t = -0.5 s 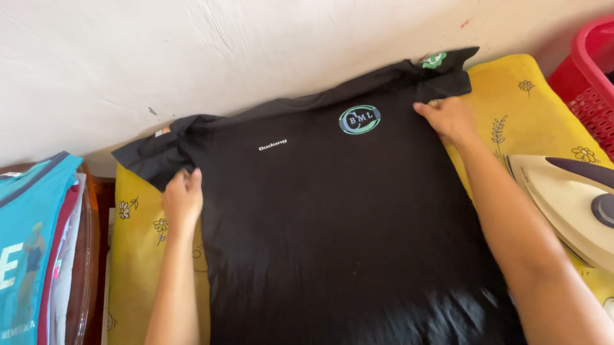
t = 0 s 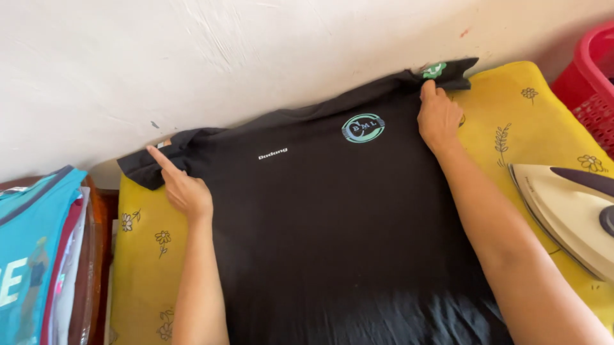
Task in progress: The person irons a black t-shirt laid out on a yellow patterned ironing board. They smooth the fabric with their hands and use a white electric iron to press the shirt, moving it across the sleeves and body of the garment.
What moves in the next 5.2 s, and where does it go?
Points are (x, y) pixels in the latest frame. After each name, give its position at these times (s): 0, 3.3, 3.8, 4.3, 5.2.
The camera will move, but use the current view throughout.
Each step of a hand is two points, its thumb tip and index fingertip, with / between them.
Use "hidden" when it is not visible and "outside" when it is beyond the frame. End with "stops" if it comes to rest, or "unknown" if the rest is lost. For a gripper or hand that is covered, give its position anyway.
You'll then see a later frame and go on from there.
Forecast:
black t-shirt: (338, 228) (329, 230) (328, 236) (336, 243) (327, 238)
right hand: (423, 96)/(428, 98) outside/(546, 339) outside/(539, 340) (377, 317)/(368, 285) outside

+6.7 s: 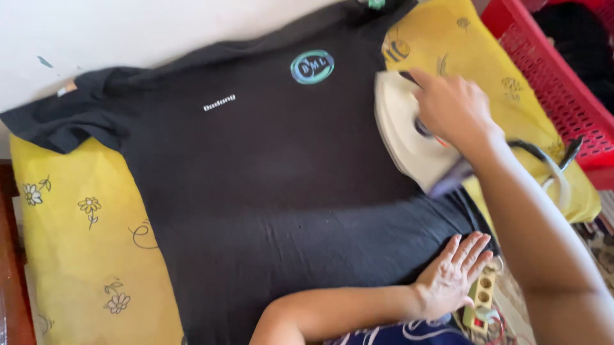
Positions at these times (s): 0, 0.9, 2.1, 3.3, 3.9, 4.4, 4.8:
white and purple electric iron: (422, 129) (462, 205) (437, 144) (433, 197) (323, 188) (188, 142) (315, 199)
left hand: (473, 305)/(491, 253) (391, 40)/(390, 41) (309, 12)/outside (182, 288)/(136, 279) (184, 293)/(144, 280) (173, 300)/(142, 287) (161, 285)/(142, 267)
right hand: (423, 94)/(410, 77) (463, 180)/(451, 146) (439, 106)/(420, 85) (419, 220)/(441, 194) (298, 211)/(309, 170) (129, 149)/(164, 125) (292, 211)/(268, 182)

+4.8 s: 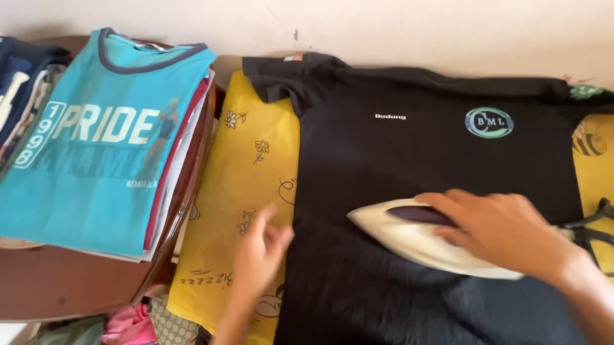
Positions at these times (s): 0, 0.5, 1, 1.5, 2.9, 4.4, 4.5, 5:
white and purple electric iron: (441, 233) (353, 155) (360, 194) (448, 215) (313, 242) (329, 151) (360, 184) (343, 182)
left hand: (290, 231)/(276, 208) (290, 94)/(278, 75) (283, 90)/(271, 74) (283, 248)/(272, 238) (280, 272)/(277, 287) stops
right hand: (434, 232)/(419, 197) (373, 168)/(358, 144) (334, 171)/(319, 149) (431, 199)/(413, 163) (296, 228)/(269, 211) (313, 131)/(302, 105) (341, 163)/(326, 139) (318, 163)/(307, 136)

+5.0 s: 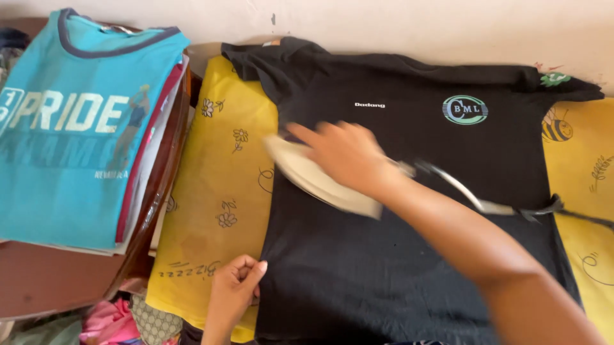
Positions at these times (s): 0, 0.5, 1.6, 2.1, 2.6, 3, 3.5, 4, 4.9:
black t-shirt: (413, 194) (413, 194) (413, 194) (413, 194) (413, 194) (413, 194) (411, 160) (418, 140) (435, 136)
white and purple electric iron: (328, 172) (366, 251) (521, 289) (574, 150) outside outside stops
right hand: (302, 153)/(290, 125) (337, 254)/(318, 222) (495, 290)/(500, 270) (570, 109)/(587, 110) outside (546, 133)/(543, 132) (527, 78)/(537, 79) (520, 81)/(570, 66) (605, 269)/(594, 263)

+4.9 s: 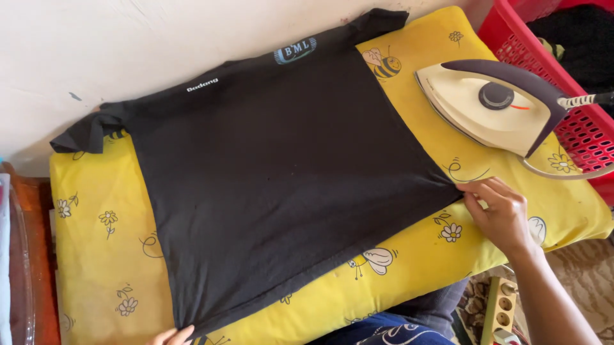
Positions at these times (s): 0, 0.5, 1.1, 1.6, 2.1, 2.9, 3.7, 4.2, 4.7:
white and purple electric iron: (487, 103) (487, 103) (487, 103) (481, 104) (348, 104) (380, 175) (339, 205) (363, 154) (440, 201)
right hand: (469, 189)/(458, 188) (463, 200)/(456, 192) (461, 204)/(450, 199) (472, 85)/(482, 56) (315, 95)/(346, 74) (362, 177)/(385, 147) (318, 222)/(330, 184) (342, 162)/(362, 133) (433, 216)/(458, 191)

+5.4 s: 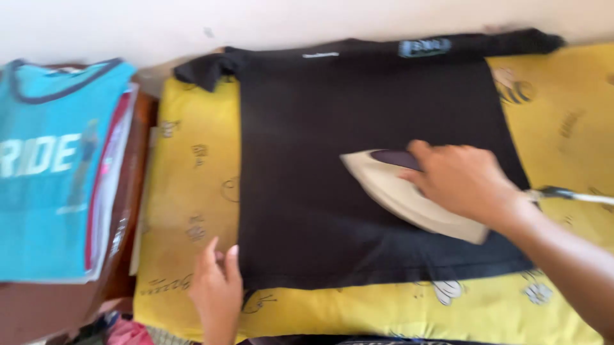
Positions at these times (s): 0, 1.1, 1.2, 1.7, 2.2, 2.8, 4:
white and purple electric iron: (422, 190) (243, 187) (239, 187) (248, 257) (371, 206) (438, 164) (277, 160)
left hand: (233, 251)/(216, 240) (226, 260)/(209, 246) (225, 259)/(207, 248) (184, 279)/(184, 273) (231, 272)/(222, 290) (302, 258)/(278, 226) (283, 239)/(248, 210)
right hand: (401, 174)/(421, 158) (211, 175)/(206, 153) (207, 179)/(205, 154) (222, 277)/(210, 249) (361, 211)/(346, 184) (425, 152)/(427, 125) (251, 141)/(232, 120)

